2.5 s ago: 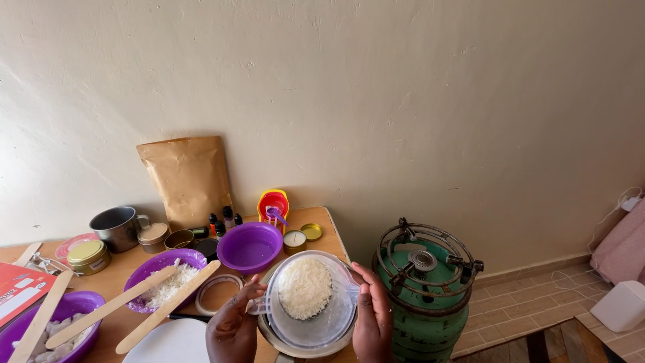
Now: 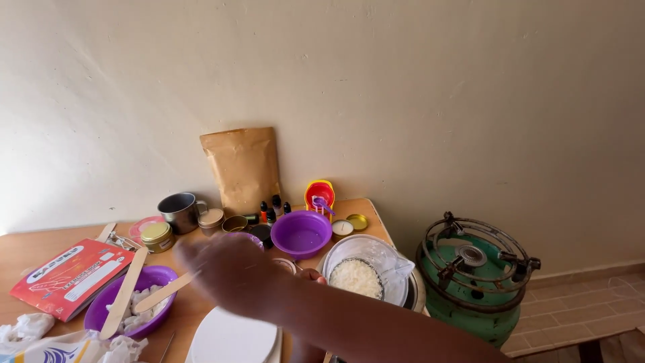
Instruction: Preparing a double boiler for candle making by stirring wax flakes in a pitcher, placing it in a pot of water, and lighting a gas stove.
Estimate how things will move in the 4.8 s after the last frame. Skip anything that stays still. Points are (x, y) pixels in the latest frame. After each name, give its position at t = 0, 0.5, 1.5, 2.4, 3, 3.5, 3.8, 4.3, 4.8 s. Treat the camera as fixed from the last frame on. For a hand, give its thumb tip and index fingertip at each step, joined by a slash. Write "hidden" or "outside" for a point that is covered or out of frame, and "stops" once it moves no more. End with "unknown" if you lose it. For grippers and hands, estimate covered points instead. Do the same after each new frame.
clear plastic pitcher with wax flakes: (365, 272) (365, 285) (368, 287) stops
wooden stirring stick: hidden (424, 269) (396, 290) (365, 313) (395, 302) (378, 304) (389, 303) (375, 303) (392, 296)
left hand: (324, 360)/(326, 341) (317, 287)/(320, 286) (332, 289)/(325, 272) (331, 288)/(330, 287) (327, 288)/(327, 289) stops
right hand: (225, 270)/(200, 259) (478, 277)/(472, 266) (397, 301)/(390, 278) (364, 337)/(361, 314) (405, 315)/(397, 295) (388, 319)/(378, 297) (395, 321)/(386, 289) (381, 321)/(373, 295) (399, 314)/(393, 288)

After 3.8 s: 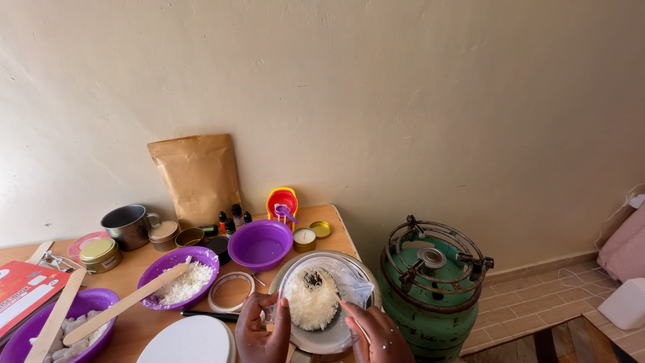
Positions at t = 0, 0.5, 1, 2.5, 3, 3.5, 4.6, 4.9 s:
wooden stirring stick: (346, 311) (330, 312) (346, 304) (346, 308) (341, 317) (328, 328) (331, 311) (340, 308)
right hand: (351, 328)/(341, 296) (336, 329)/(328, 304) (353, 321)/(347, 295) (355, 323)/(344, 300) (357, 320)/(346, 308) (339, 329)/(330, 322) (345, 331)/(330, 308) (349, 327)/(339, 303)

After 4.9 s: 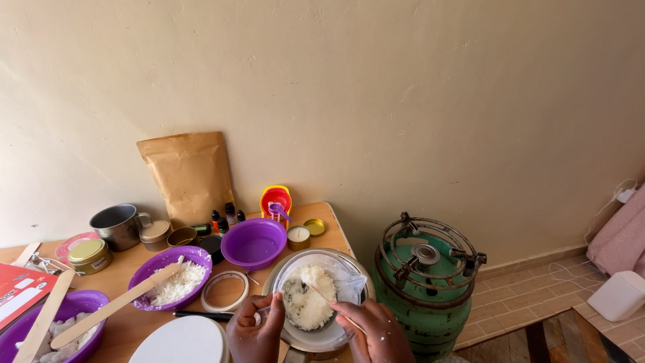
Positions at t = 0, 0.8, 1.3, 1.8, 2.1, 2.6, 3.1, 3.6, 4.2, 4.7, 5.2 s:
wooden stirring stick: (335, 307) (328, 321) (325, 334) (325, 335) (329, 331) (341, 316) (345, 304) (345, 298) (347, 297) (344, 287) (333, 291)
left hand: (278, 297)/(279, 303) (279, 295)/(275, 286) stops
right hand: (344, 325)/(334, 301) (344, 319)/(324, 313) (326, 329)/(314, 338) (320, 330)/(310, 339) (323, 328)/(319, 338) (343, 322)/(333, 318) (345, 306)/(341, 305) (349, 299)/(343, 298) (349, 296)/(341, 294) (356, 297)/(353, 288) (334, 306)/(337, 306)

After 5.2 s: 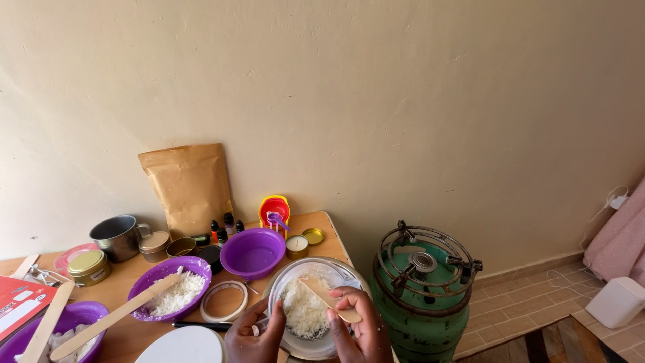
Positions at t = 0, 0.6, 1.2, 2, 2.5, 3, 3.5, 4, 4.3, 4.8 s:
wooden stirring stick: (331, 298) (323, 303) (321, 319) (348, 321) (337, 330) (329, 331) (324, 331) (324, 323) (330, 318) (326, 322)
left hand: (280, 304)/(273, 298) (278, 303)/(275, 297) (277, 303)/(275, 299) (277, 303)/(276, 300) (276, 303)/(274, 303) (275, 301)/(275, 304) (277, 302)/(279, 307) (277, 302)/(281, 309) stops
right hand: (332, 314)/(335, 313) (322, 313)/(317, 315) (318, 328)/(315, 330) (362, 318)/(351, 323) (340, 327)/(338, 336) (327, 326)/(324, 335) (321, 334)/(316, 340) (322, 334)/(320, 344) (334, 327)/(329, 328) (343, 316)/(323, 308)

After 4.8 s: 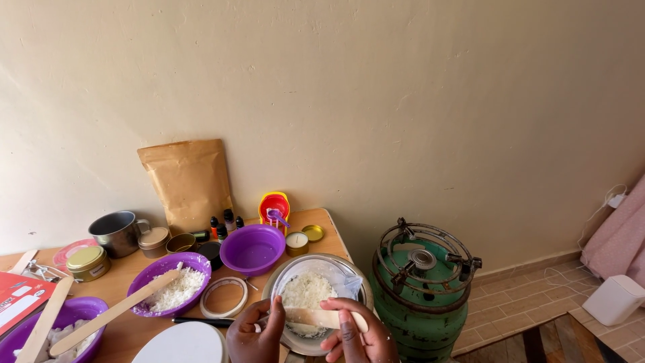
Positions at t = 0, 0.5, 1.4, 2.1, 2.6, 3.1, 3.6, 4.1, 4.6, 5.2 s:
wooden stirring stick: (326, 319) (322, 324) (327, 340) (336, 324) (337, 314) (332, 302) (325, 303) (324, 309) (327, 330) (347, 315)
right hand: (344, 312)/(324, 304) (334, 317)/(319, 317) (321, 339)/(314, 333) (336, 332)/(321, 315) (339, 323)/(317, 309) (332, 307)/(314, 308) (325, 308)/(307, 311) (328, 320)/(315, 325) (327, 342)/(314, 346) (355, 310)/(352, 318)

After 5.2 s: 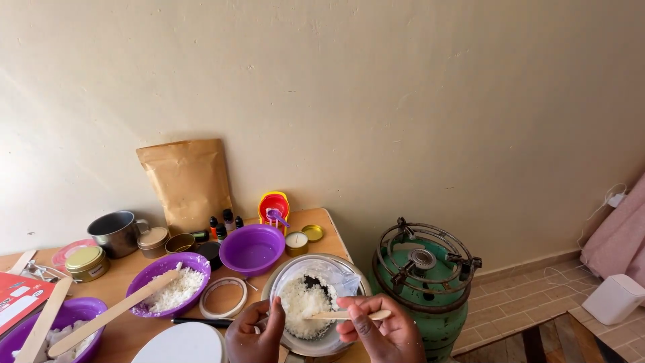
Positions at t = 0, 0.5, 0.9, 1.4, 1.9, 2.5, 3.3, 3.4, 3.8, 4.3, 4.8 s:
wooden stirring stick: (347, 316) (330, 324) (317, 331) (314, 333) (314, 328) (325, 316) (323, 323) (322, 325) (316, 337) (323, 336) (337, 314)
right hand: (355, 310)/(352, 319) (350, 316)/(338, 296) (322, 327)/(306, 327) (312, 335)/(302, 329) (319, 337)/(311, 326) (343, 335)/(322, 313) (335, 305)/(311, 314) (326, 312)/(309, 326) (305, 331)/(303, 346) (315, 327)/(316, 341) (343, 319)/(334, 314)

